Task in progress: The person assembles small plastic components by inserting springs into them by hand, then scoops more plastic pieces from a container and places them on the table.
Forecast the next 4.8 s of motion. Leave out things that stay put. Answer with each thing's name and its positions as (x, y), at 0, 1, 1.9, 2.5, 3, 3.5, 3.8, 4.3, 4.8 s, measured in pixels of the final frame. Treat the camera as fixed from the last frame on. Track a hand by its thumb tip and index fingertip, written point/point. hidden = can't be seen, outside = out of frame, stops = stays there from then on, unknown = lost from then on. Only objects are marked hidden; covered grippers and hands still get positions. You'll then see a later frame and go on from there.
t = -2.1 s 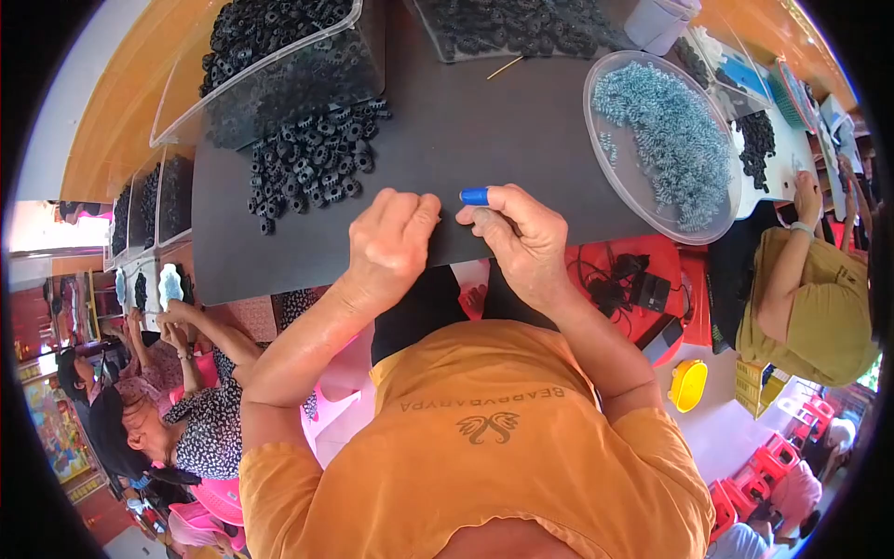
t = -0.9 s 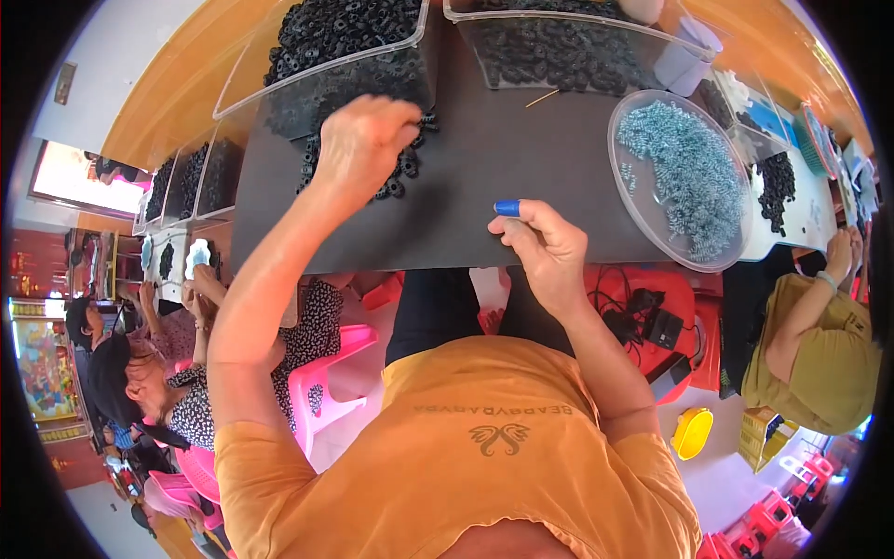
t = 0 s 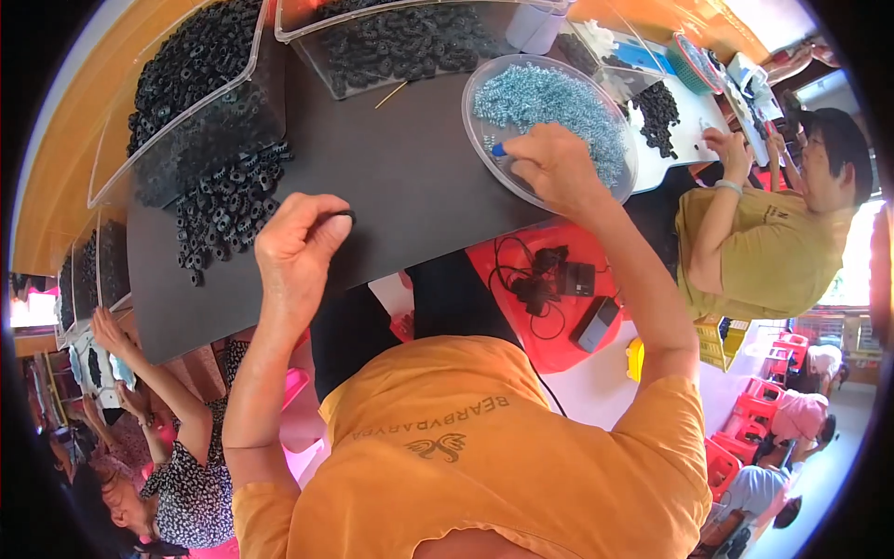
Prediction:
black plastic cord lock housing: (345, 217) (368, 238) (369, 239) (356, 230) (356, 224) (355, 195) (348, 188) (357, 198) (364, 205)
small metal spring: hidden hidden hidden hidden hidden hidden (360, 204) (367, 214) (364, 226)
left hand: (343, 222)/(342, 209) (368, 239)/(362, 233) (369, 243)/(362, 236) (354, 230)/(353, 222) (353, 226)/(355, 215) (363, 200)/(352, 188) (349, 191)/(345, 185) (353, 198)/(353, 192) (355, 200)/(358, 198)
right hand: (520, 157)/(512, 146) (516, 136)/(513, 131) (528, 135)/(528, 125) (524, 128)/(530, 128) (510, 121)/(511, 127) (377, 194)/(375, 193) (375, 200)/(368, 183) (379, 204)/(378, 182) (374, 218)/(364, 206)

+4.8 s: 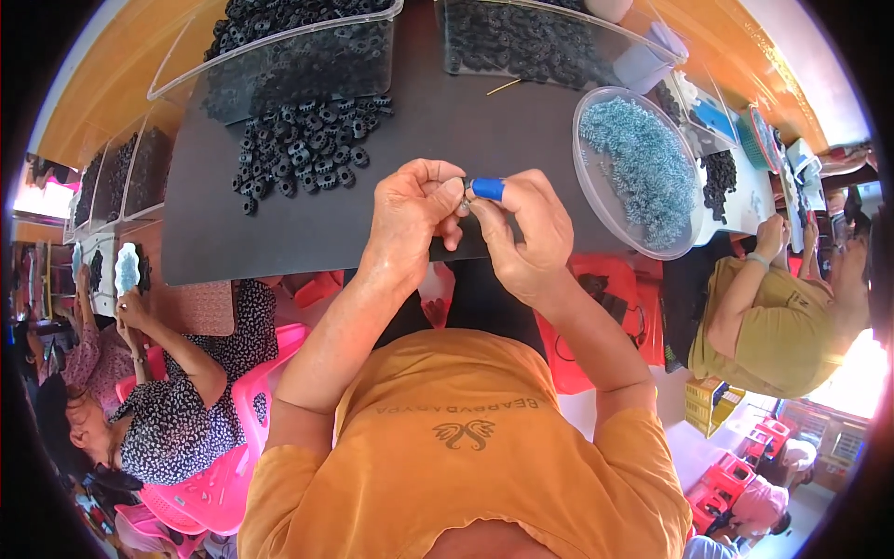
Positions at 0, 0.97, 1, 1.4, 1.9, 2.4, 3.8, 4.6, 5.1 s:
black plastic cord lock housing: (465, 184) (465, 186) (466, 186) (460, 156) (423, 165) (414, 183) (424, 179) (426, 188) (429, 193)
small metal spring: (464, 205) (471, 206) (473, 207) (476, 173) (438, 181) (430, 199) (432, 200) (441, 188) (440, 189)
left hand: (459, 177)/(459, 176) (456, 184)/(455, 179) (457, 183)/(457, 178) (456, 156)/(451, 147) (415, 165)/(412, 157) (405, 182)/(404, 174) (418, 180)/(417, 170) (423, 193)/(425, 177) (425, 196)/(429, 183)
right hand: (477, 201)/(480, 187) (608, 169)/(613, 162) (613, 161)/(616, 152) (521, 224)/(531, 214) (484, 304)/(477, 295) (447, 312)/(447, 307) (447, 209)/(449, 194) (460, 194)/(465, 186) (450, 197)/(455, 188)

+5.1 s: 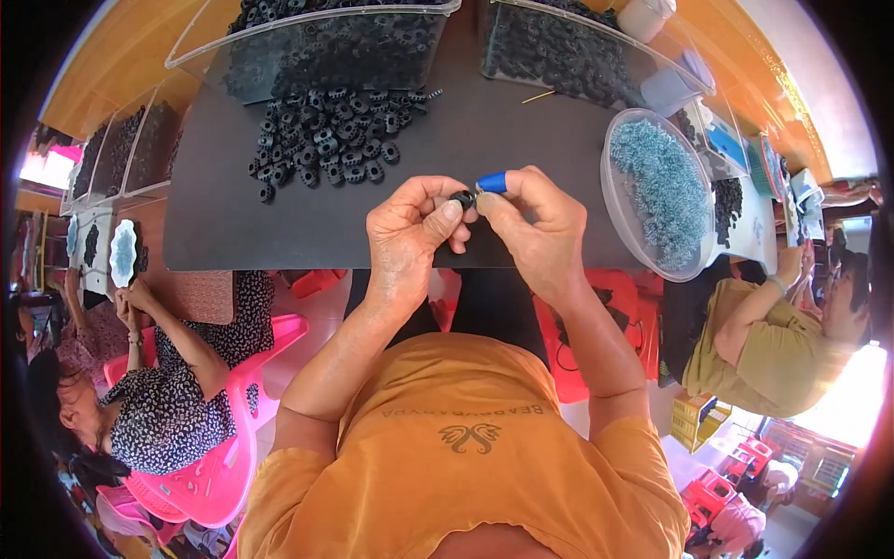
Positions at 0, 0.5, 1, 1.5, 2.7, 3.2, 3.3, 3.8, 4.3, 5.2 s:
black plastic cord lock housing: (462, 200) (446, 199) (396, 228) (399, 223) (404, 221) (407, 218) (415, 217) (454, 220) (457, 230) hidden
small black plastic plunger: hidden hidden hidden hidden hidden (454, 162) (464, 175) (468, 218) (469, 230) hidden
left hand: (459, 202)/(462, 189) (449, 199)/(452, 188) (394, 231)/(397, 219) (395, 226)/(399, 211) (401, 226)/(406, 211) (402, 219)/(406, 209) (412, 220)/(416, 207) (450, 221)/(455, 209) (458, 230)/(464, 223) (455, 226)/(460, 217)
right hand: (484, 206)/(491, 198) (474, 220)/(465, 202) (398, 157)/(408, 150) (406, 162)/(413, 157) (433, 142)/(431, 134) (469, 164)/(469, 156) (472, 178)/(472, 170) (479, 219)/(473, 204) (477, 232)/(475, 224) (503, 205)/(504, 195)

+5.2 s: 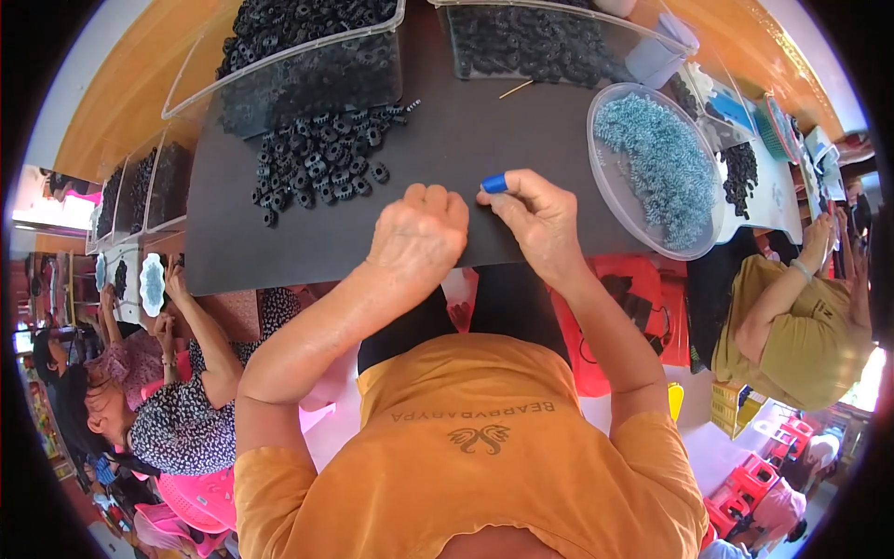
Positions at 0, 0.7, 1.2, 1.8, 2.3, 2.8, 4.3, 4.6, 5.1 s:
small metal spring: (413, 105) (413, 105) (413, 105) (413, 105) (426, 132) (442, 167) hidden hidden hidden
black plastic cord lock housing: hidden hidden hidden hidden hidden (405, 189) (423, 210) (426, 218) (422, 211)
left hand: (445, 226)/(448, 217) (448, 226)/(454, 208) outside (367, 187)/(383, 168) (393, 177)/(395, 172) (416, 207)/(409, 181) (425, 221)/(424, 201) stops
right hand: (491, 200)/(490, 190) (505, 194)/(500, 183) (502, 196)/(497, 185) (460, 124)/(457, 121) (424, 107)/(425, 100) (457, 170)/(460, 159) (421, 116)/(423, 104) (407, 127)/(406, 114) (444, 173)/(440, 160)

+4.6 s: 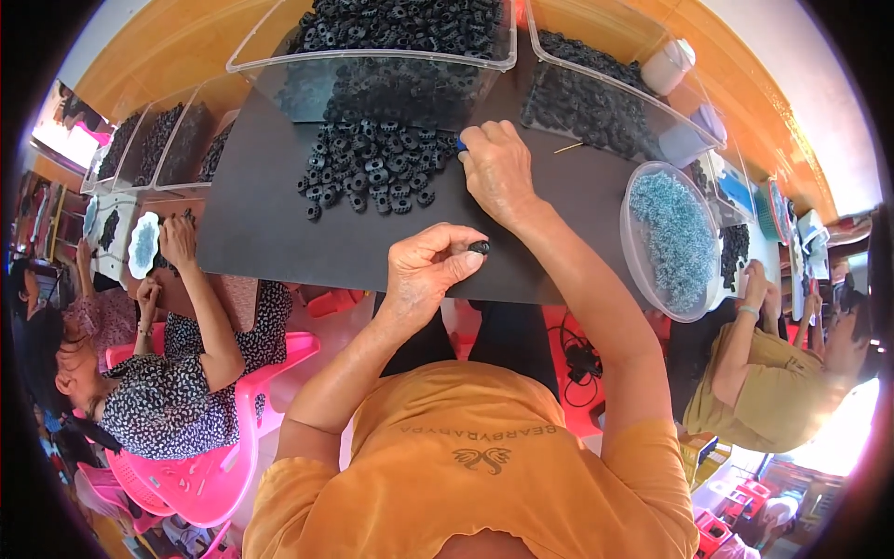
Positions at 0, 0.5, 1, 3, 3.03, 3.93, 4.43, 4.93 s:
left hand: (481, 258)/(482, 239) (480, 252)/(482, 236) (491, 257)/(490, 242) (497, 243)/(494, 235) (494, 242)/(492, 235) (483, 264)/(484, 256) (504, 222)/(506, 217) (542, 100)/(560, 95)
right hand: (465, 157)/(468, 144) (500, 210)/(497, 197) (510, 241)/(507, 226) (516, 255)/(514, 235) (515, 255)/(513, 235) (531, 257)/(532, 243) stops

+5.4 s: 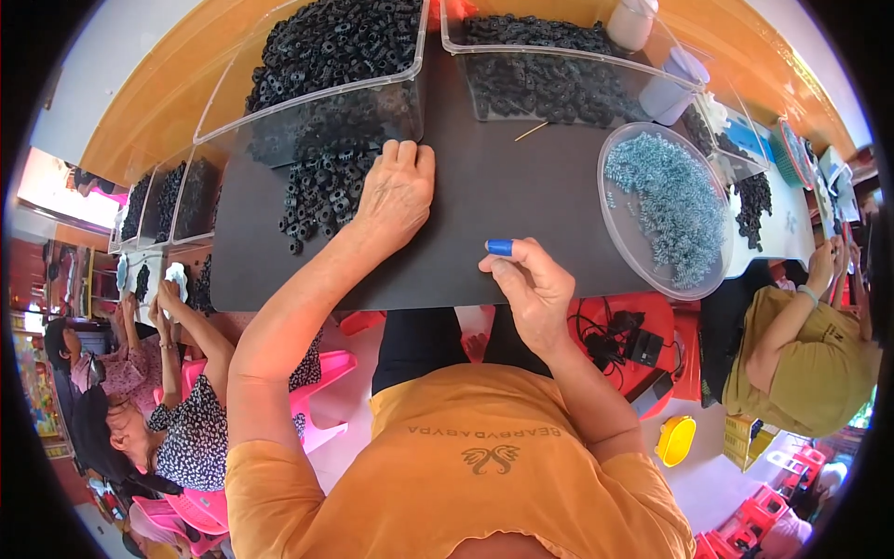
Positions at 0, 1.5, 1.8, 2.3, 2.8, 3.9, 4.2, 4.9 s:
small black plastic plunger: hidden (464, 177) (480, 186) hidden hidden hidden hidden hidden
black plastic cord lock housing: hidden (426, 190) (426, 190) (426, 190) (426, 190) hidden hidden (497, 226)
left hand: (408, 184)/(427, 149) (411, 232)/(418, 207) (426, 238)/(430, 218) (476, 252)/(477, 227) (424, 263)/(425, 253) (429, 200)/(433, 171) (410, 194)/(414, 189) (493, 235)/(497, 224)
right hand: (496, 263)/(493, 250) (476, 182)/(469, 169) (497, 192)/(500, 189) (503, 225)/(510, 227) (522, 247)/(527, 245) (550, 316)/(555, 306) (593, 296)/(604, 290) (632, 208)/(634, 203)

